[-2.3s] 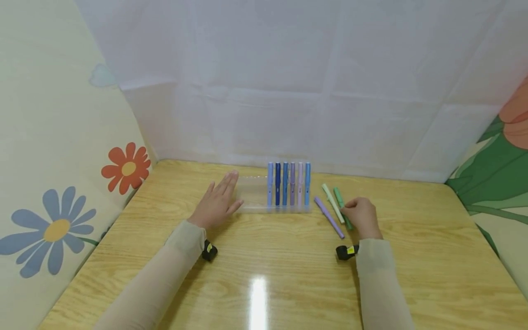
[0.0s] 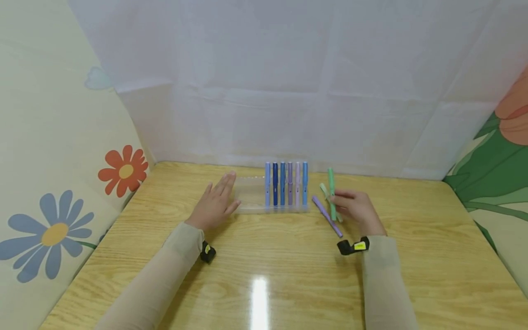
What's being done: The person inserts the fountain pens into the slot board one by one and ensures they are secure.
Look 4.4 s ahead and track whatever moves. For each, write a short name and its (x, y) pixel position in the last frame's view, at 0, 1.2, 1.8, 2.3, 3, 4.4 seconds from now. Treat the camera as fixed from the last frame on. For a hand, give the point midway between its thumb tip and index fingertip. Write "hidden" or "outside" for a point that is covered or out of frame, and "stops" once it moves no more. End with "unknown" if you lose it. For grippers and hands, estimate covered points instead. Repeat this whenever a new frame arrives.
green fountain pen: (332, 193) (309, 190) (293, 192) (280, 191) (268, 187) (263, 182)
right hand: (313, 194) (290, 192) (274, 194) (262, 192) (250, 187) (245, 183)

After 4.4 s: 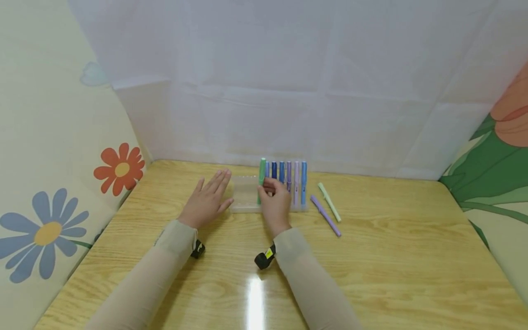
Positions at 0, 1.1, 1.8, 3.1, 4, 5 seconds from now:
right hand: (244, 182) (241, 186) (247, 186) (291, 187) (315, 198) (315, 206)

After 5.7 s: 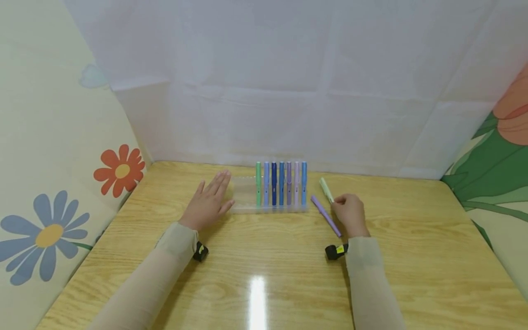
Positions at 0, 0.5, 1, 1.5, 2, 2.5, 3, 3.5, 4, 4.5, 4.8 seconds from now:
pale yellow-green fountain pen: (331, 197) (331, 191) (329, 187) (324, 181) (318, 181) (311, 181) (305, 183) (294, 188) (280, 191) (265, 189) (259, 185)
right hand: (317, 202) (316, 197) (312, 192) (307, 186) (300, 185) (293, 186) (286, 187) (277, 191) (264, 195) (249, 192) (243, 188)

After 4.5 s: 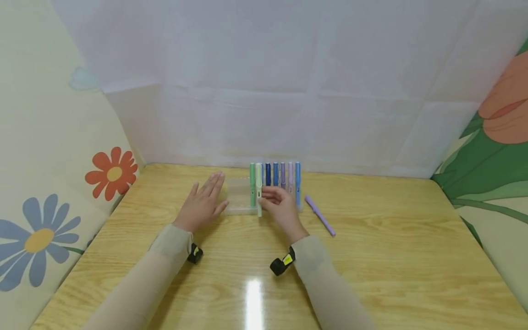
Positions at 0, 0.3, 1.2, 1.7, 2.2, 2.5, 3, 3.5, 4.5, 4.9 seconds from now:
pale yellow-green fountain pen: (259, 190) (253, 186) (248, 185) stops
right hand: (243, 194) (237, 190) (231, 187) (230, 187) (229, 189) (229, 192) (230, 193) (230, 194) (259, 198) (285, 196)

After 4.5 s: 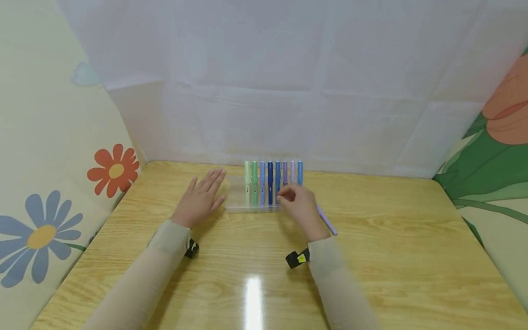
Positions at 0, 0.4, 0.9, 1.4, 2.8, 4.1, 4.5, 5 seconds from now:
purple fountain pen: (324, 215) (324, 215) (324, 215) (324, 215) (321, 213) (321, 199) (314, 197) (304, 195)
right hand: (261, 196) (287, 194) (305, 200) (303, 209) (300, 209) (304, 191) (298, 189) (287, 188)

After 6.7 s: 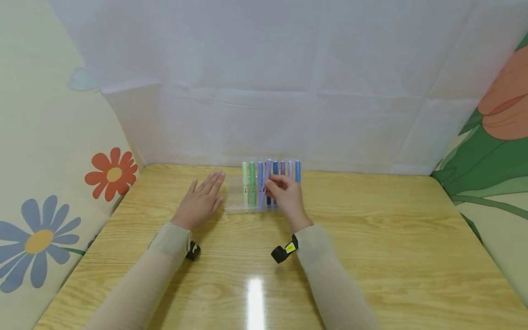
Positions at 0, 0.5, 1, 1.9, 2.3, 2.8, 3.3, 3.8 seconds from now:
purple fountain pen: (266, 185) (253, 180) (245, 180) (238, 187) (237, 187) (232, 185) stops
right hand: (250, 179) (238, 176) (229, 176) (222, 183) (221, 184) (226, 185) (226, 186) (219, 186)

